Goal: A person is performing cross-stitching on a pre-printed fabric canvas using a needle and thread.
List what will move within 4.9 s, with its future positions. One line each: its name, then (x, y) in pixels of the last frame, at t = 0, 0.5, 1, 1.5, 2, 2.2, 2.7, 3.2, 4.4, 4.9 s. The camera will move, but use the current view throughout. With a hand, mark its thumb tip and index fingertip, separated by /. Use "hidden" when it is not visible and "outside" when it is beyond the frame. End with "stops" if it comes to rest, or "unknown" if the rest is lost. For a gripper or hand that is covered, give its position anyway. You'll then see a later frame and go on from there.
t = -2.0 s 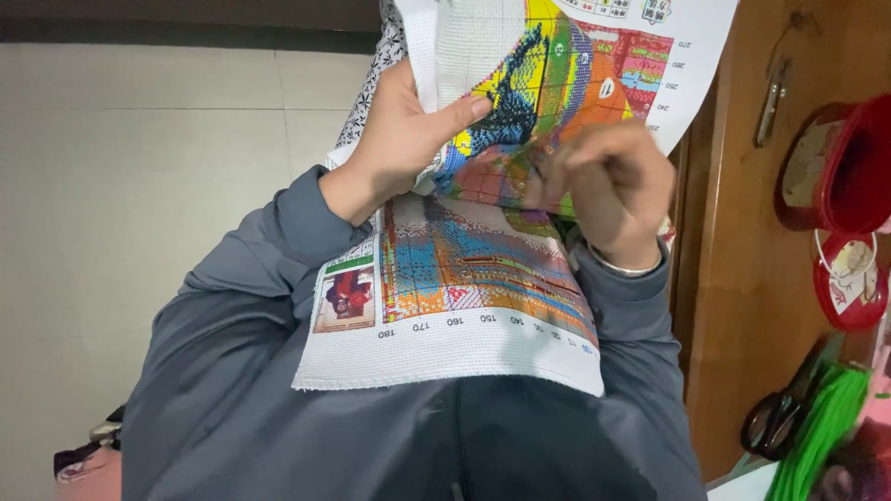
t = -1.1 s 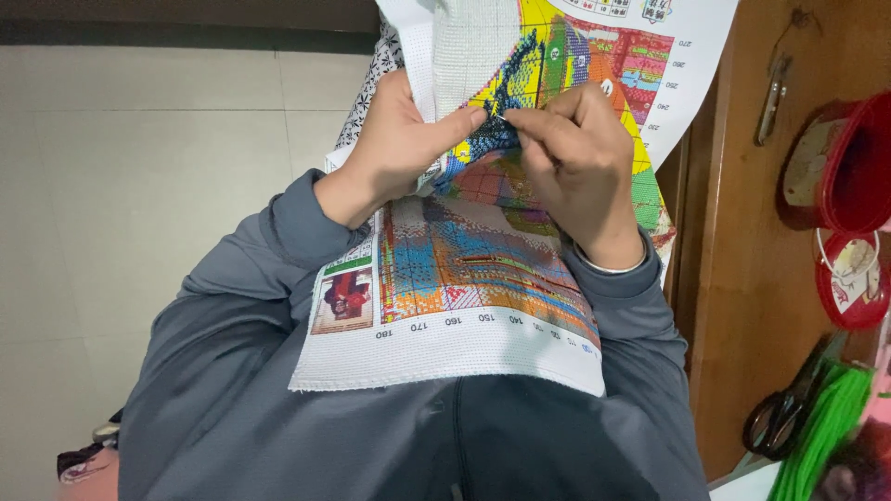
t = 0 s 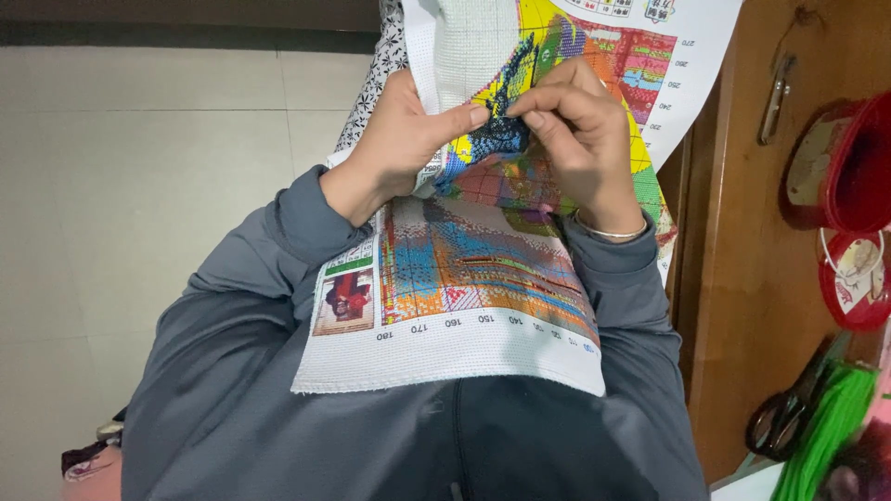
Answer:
needle with dark thread: (501, 116) (487, 117) (514, 122) (508, 118) (503, 115) (501, 115) (504, 117) (505, 119) (533, 120) (519, 118)
right hand: (530, 113)/(513, 113) (505, 122)/(509, 102) (546, 113)/(546, 105) (564, 142)/(564, 144) (528, 127)/(516, 110) (527, 128)/(515, 109) (527, 120)/(518, 113) (526, 117)/(516, 112) (555, 113)/(563, 105) (583, 150)/(587, 145)

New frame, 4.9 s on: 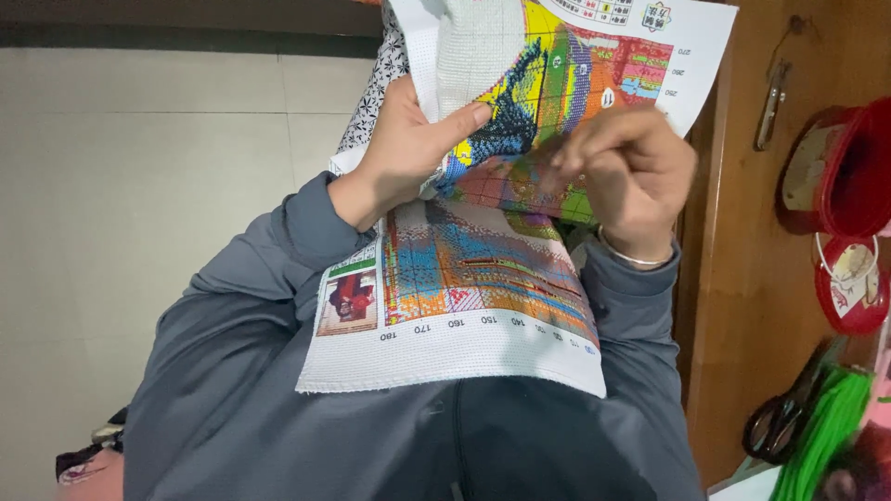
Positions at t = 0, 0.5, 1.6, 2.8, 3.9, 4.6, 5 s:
needle with dark thread: (520, 119) (507, 116) (507, 118) (568, 153) (504, 113) (507, 117) (509, 120)
right hand: (584, 152)/(587, 146) (527, 129)/(519, 112) (531, 117)/(517, 114) (606, 131)/(611, 132) (531, 132)/(518, 110) (532, 118)/(519, 112) (529, 117)/(519, 115)

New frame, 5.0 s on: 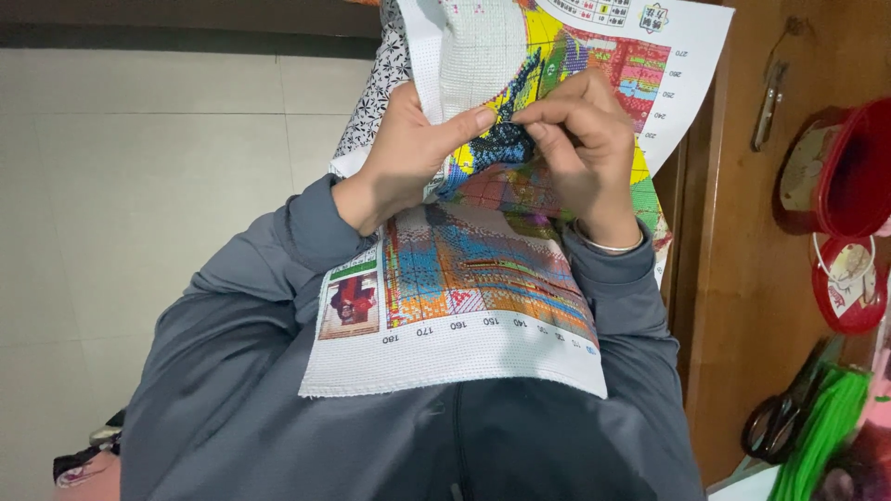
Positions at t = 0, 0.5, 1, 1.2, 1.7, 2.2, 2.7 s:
needle with dark thread: (508, 122) (535, 128) (567, 134) (564, 125) (508, 117) stops
left hand: (485, 122)/(493, 93) (488, 121)/(496, 88) (483, 115)/(491, 81) (478, 112)/(485, 76) (479, 117)/(485, 94) stops
right hand: (529, 120)/(518, 118) (500, 116)/(497, 111) (615, 110)/(617, 102) (574, 119)/(573, 114) (527, 131)/(523, 115) (526, 133)/(518, 114) (532, 121)/(520, 109)

